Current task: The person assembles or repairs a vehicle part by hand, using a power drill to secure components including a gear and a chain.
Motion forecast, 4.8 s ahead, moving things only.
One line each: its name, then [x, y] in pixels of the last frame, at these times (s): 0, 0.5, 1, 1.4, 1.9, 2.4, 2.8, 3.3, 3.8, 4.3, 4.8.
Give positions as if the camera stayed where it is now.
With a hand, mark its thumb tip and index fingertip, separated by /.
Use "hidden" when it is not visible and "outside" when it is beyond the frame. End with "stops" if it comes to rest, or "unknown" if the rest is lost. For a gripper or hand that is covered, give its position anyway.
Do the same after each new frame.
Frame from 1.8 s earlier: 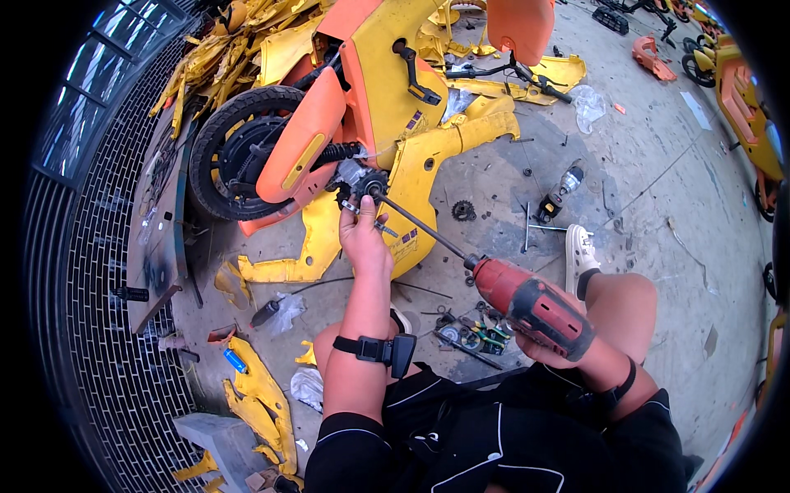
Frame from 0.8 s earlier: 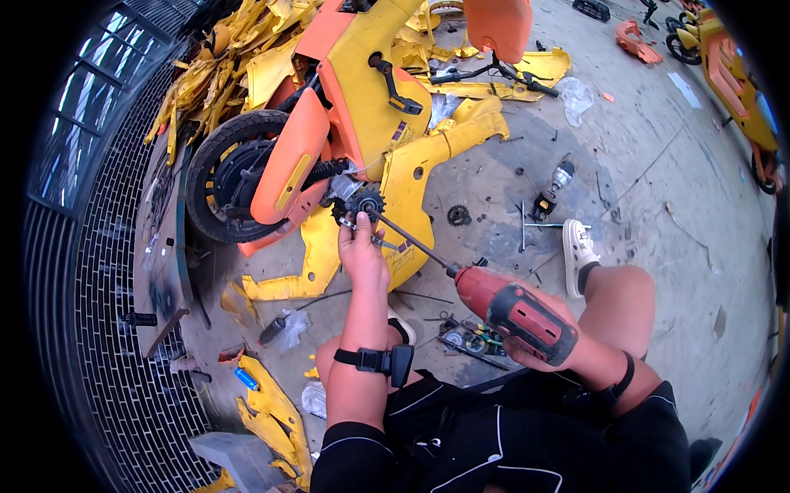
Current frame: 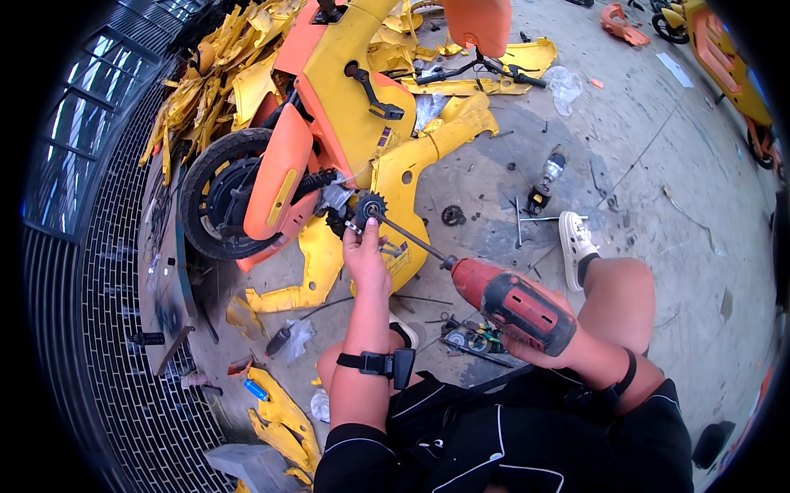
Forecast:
red cordless drill: [511, 303] [513, 303] [526, 283] [529, 273] [548, 247] [540, 255] stops
black toothed gear: [370, 208] [364, 210] [376, 207] [401, 210] [367, 173] [351, 174] [339, 175] [364, 189] [305, 178] hidden hidden
small metal bearing ring: hidden hidden hidden hidden hidden hidden hidden [394, 193] [336, 183] [398, 199] [330, 188]
metal coil spring: [390, 248] [383, 249] [379, 244] [396, 240] [346, 245] [355, 249] [357, 251] [353, 252] [353, 251] [347, 255] [349, 257]
left hand: [370, 219]/[366, 215] [361, 219]/[360, 215] [365, 216]/[367, 209] [384, 226]/[386, 212] [317, 230]/[332, 217] [323, 230]/[337, 219] [322, 230]/[337, 221] [325, 231]/[338, 221] [325, 231]/[340, 220] [314, 235]/[327, 226] [317, 234]/[330, 227]
right hand: [507, 340]/[498, 272] [510, 339]/[500, 276] [512, 330]/[505, 295] [512, 317]/[507, 283] [541, 297]/[518, 249] [529, 307]/[510, 258] [527, 306]/[508, 258] [528, 309]/[508, 257] stops

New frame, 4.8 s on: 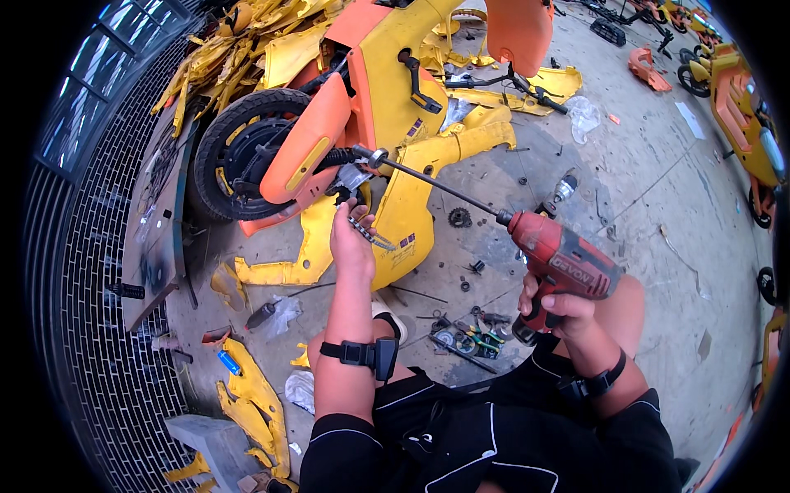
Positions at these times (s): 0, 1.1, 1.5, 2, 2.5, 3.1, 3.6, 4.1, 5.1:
red cordless drill: [563, 259] [556, 255] [556, 255] [557, 252] [554, 252] [553, 253] [553, 255] [554, 257] [577, 240]
small metal bearing ring: [378, 158] [395, 164] [436, 182] [420, 172] [413, 172] [413, 173] [420, 176] [393, 162] hidden
metal coil spring: [368, 234] [373, 234] [379, 234] [380, 233] [381, 233] [382, 234] [382, 233] [385, 233] hidden
left hand: [341, 205]/[354, 201] [352, 203]/[366, 199] [358, 203]/[372, 199] [362, 202]/[376, 200] unknown
right hand: [549, 304]/[530, 255] [545, 294]/[528, 256] [544, 295]/[530, 259] [545, 290]/[531, 255] [542, 290]/[528, 255] [542, 290]/[528, 256] [541, 291]/[529, 257] [541, 294]/[530, 260] [569, 262]/[552, 236]

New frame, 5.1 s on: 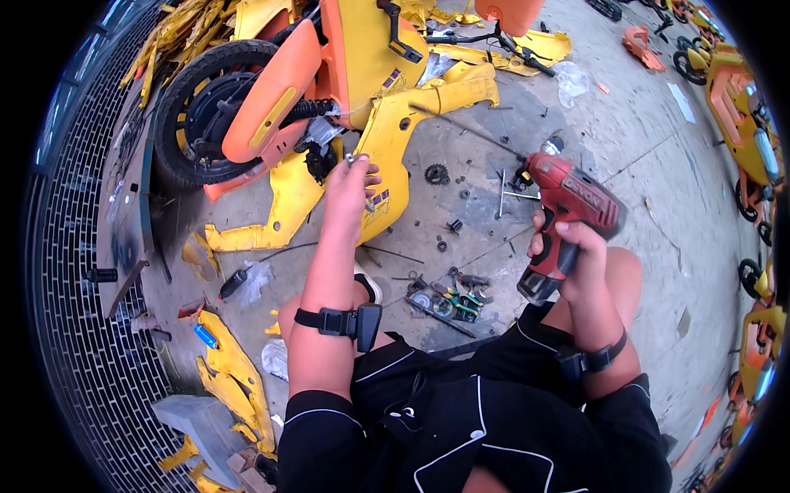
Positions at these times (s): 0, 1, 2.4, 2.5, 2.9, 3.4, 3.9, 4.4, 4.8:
red cordless drill: [573, 203] [541, 197] [361, 162] [372, 162] [379, 150] [386, 178] [479, 154] [531, 114] [557, 113]
metal coil spring: hidden hidden [419, 242] [421, 236] [429, 243] [411, 234] [440, 228] [456, 248] hidden
long yellow scooter side panel with sticker: [390, 143] [390, 143] [390, 143] [390, 143] [390, 143] [390, 143] [390, 143] [444, 241] [418, 260]
left hand: [364, 157]/[371, 160] [480, 216]/[475, 214] [456, 250]/[465, 243] [462, 253]/[471, 245] [465, 244]/[474, 241] [450, 243]/[455, 243] [443, 234]/[431, 231] [458, 261]/[450, 246] [466, 274]/[459, 270]
right hand: [564, 226]/[544, 197] [530, 230]/[525, 210] [362, 178]/[368, 174] [371, 178]/[380, 172] [376, 163]/[383, 158] [384, 192]/[391, 185] [463, 167]/[465, 169] [515, 121]/[511, 126] [548, 114]/[537, 126]

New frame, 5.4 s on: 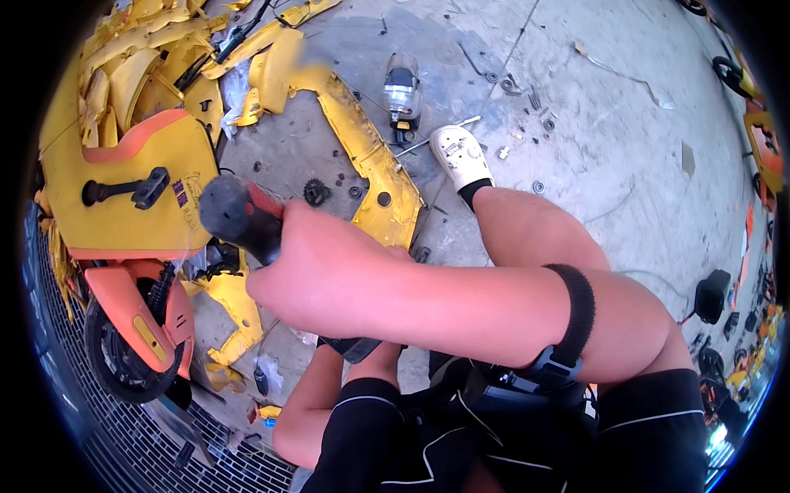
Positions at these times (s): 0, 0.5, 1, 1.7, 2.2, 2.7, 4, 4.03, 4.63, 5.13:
red cordless drill: [253, 228] [235, 251] [224, 155] [462, 5] [393, 53] [381, 70] [309, 224] [309, 224] [293, 234] [226, 388]
black toothed gear: [255, 292] [255, 292] [255, 292] [255, 292] [255, 292] [255, 292] [330, 265] [329, 264] [321, 262] [202, 369]
metal coil spring: hidden hidden hidden hidden hidden [279, 353] hidden hidden hidden [261, 366]
long yellow scooter side panel with sticker: [383, 210] [314, 190] [257, 239] [162, 434] hidden hidden hidden hidden hidden hidden
left hand: [405, 264]/[395, 261] [332, 265]/[320, 262] [240, 285]/[248, 291] outside unknown
right hand: [276, 279]/[302, 245] [226, 299]/[242, 277] [210, 165]/[213, 174] outside [380, 35]/[352, 29] [353, 44]/[349, 51] [303, 270]/[323, 235] [303, 269]/[322, 233] [293, 276]/[309, 259] [253, 421]/[229, 381]

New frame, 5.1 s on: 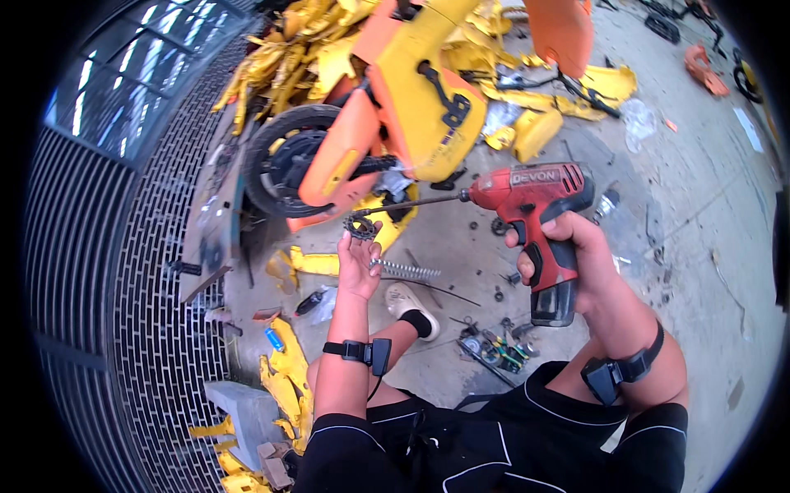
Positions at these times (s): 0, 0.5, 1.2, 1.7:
red cordless drill: [536, 207] [493, 230] [548, 206] [538, 213]
black toothed gear: [360, 228] [273, 275] [430, 194] [421, 206]
metal coil spring: [406, 270] [345, 310] [400, 274] [438, 278]
left hand: [344, 231]/[368, 223] [267, 268]/[298, 248] [331, 228]/[357, 210] [437, 242]/[446, 230]
right hand: [549, 223]/[512, 215] [517, 272]/[468, 244] [552, 247]/[518, 218] [545, 243]/[520, 223]

